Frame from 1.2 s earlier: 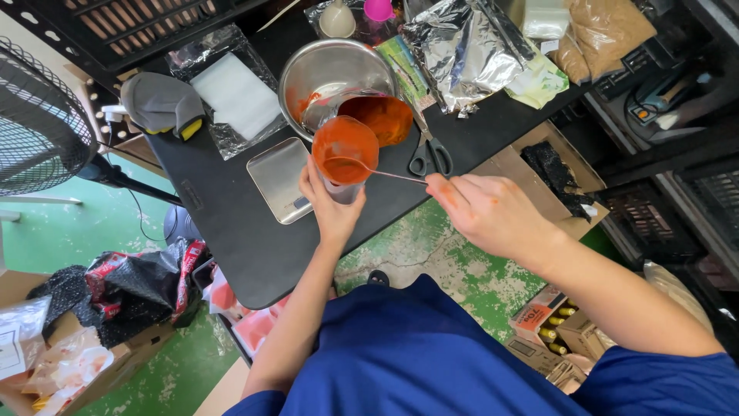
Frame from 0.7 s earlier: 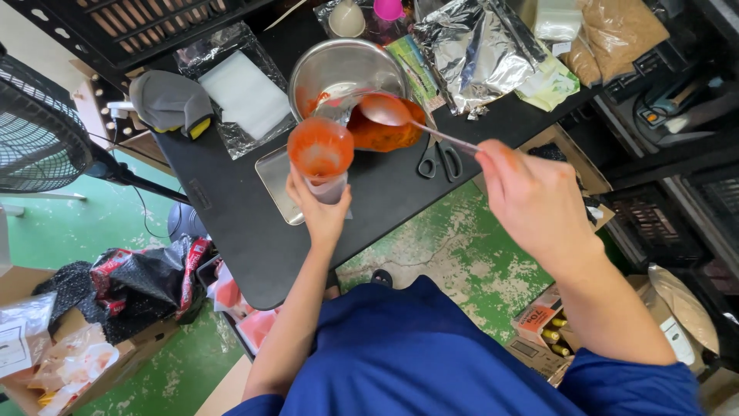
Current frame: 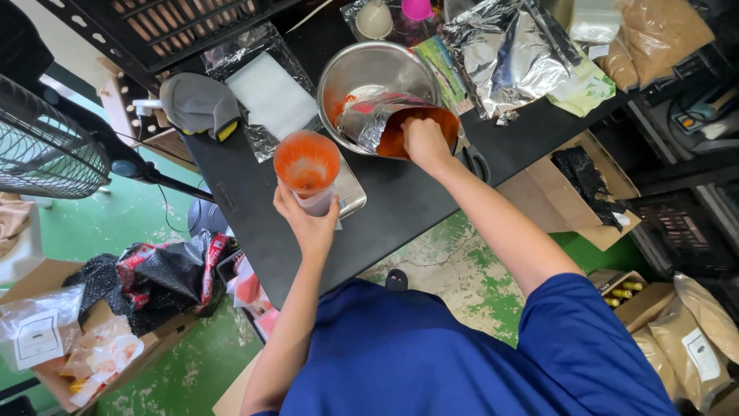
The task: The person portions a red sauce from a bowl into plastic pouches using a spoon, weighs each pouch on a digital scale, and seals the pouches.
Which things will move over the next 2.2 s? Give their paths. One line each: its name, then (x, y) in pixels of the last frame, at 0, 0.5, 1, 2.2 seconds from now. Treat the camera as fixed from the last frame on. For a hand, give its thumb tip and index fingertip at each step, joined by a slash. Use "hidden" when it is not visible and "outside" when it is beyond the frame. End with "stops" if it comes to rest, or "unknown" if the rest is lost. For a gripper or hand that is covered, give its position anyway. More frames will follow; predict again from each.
long metal spoon: (432, 144) (418, 143) (461, 150) (401, 206)
red-stained funnel with clear plastic pouch: (308, 171) (332, 169) (364, 181) (354, 177)
left hand: (338, 198)/(278, 175) (356, 202)/(300, 172) (377, 218)/(332, 183) (372, 203)/(318, 173)
right hand: (404, 126)/(408, 134) (457, 149)/(450, 151) (513, 157)/(502, 156) (458, 232)/(451, 222)

